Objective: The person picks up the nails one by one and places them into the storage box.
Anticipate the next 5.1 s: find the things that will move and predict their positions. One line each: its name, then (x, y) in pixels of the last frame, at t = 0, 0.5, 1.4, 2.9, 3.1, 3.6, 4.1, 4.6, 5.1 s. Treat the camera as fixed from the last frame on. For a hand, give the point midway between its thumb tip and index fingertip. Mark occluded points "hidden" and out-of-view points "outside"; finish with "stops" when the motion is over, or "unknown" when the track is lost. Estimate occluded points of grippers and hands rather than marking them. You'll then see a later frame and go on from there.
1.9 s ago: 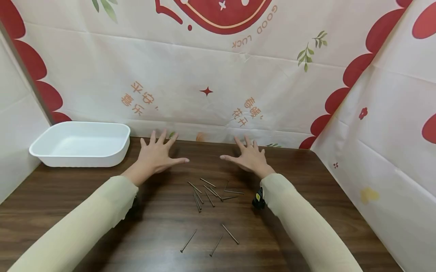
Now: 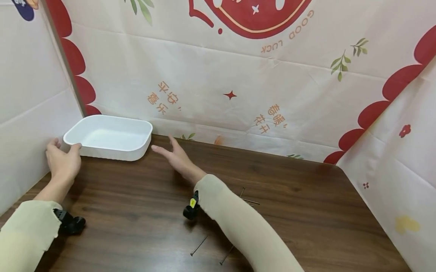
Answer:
white plastic storage box: (108, 138) (108, 138) (111, 137) (129, 140) (133, 141) (143, 141) (158, 143) (175, 145) (188, 147)
left hand: (72, 142) (74, 140) (73, 137) (95, 140) (100, 140) (111, 139) (127, 139) (146, 140) (160, 141)
right hand: (167, 139) (152, 137) (156, 138) (174, 142) (177, 143) (187, 145) (201, 147) (218, 149) (231, 151)

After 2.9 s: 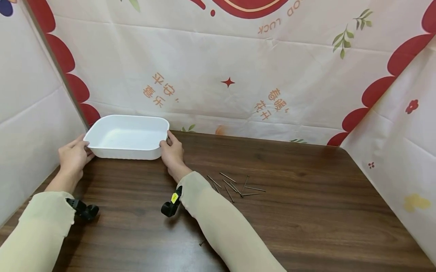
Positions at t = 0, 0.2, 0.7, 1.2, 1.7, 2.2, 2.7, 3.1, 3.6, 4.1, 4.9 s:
white plastic storage box: (127, 137) (131, 137) (141, 137) (157, 138) (174, 139) (188, 140) (202, 140) (216, 141) (229, 142) stops
left hand: (93, 139) (98, 139) (108, 138) (125, 136) (144, 136) (159, 136) (173, 137) (188, 138) (201, 139) stops
right hand: (173, 136) (177, 137) (187, 138) (201, 139) (219, 141) (232, 142) (246, 142) (260, 143) (273, 145) stops

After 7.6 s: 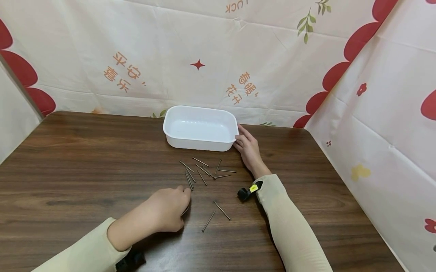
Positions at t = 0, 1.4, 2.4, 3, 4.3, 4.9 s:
long metal nail: hidden hidden (191, 152) (197, 132) (194, 130) (193, 132)
left hand: (188, 210) (187, 215) (195, 152) (203, 134) (199, 129) (198, 132)

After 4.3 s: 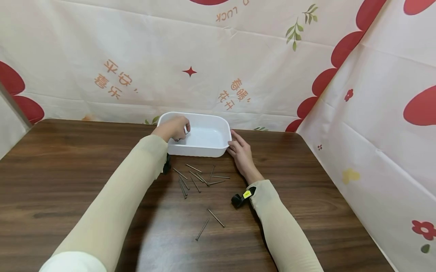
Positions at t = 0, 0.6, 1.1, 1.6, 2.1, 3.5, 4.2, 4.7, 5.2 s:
long metal nail: (203, 229) (203, 229) (203, 229) (203, 229) (203, 229) hidden hidden (185, 135) (178, 131)
left hand: (192, 134) (191, 137) (205, 128) (216, 154) (211, 188) (204, 217) (198, 166) (191, 136) (183, 132)

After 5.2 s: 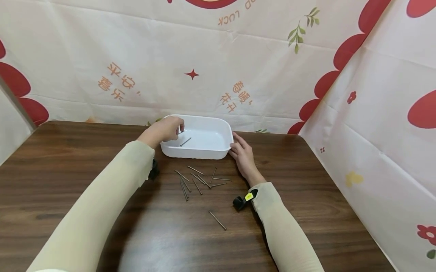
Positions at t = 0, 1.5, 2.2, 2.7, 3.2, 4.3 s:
left hand: (185, 134) (199, 134) (214, 145) (224, 177) (224, 207) (226, 220)

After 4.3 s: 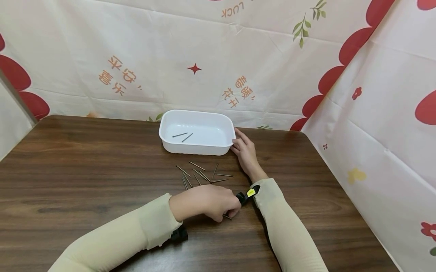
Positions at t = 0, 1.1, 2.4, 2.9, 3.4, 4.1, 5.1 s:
long metal nail: (227, 217) (214, 157) (184, 124) (183, 129) (184, 131) hidden hidden
left hand: (228, 216) (216, 160) (189, 125) (189, 129) (190, 131) (190, 133) (201, 130)

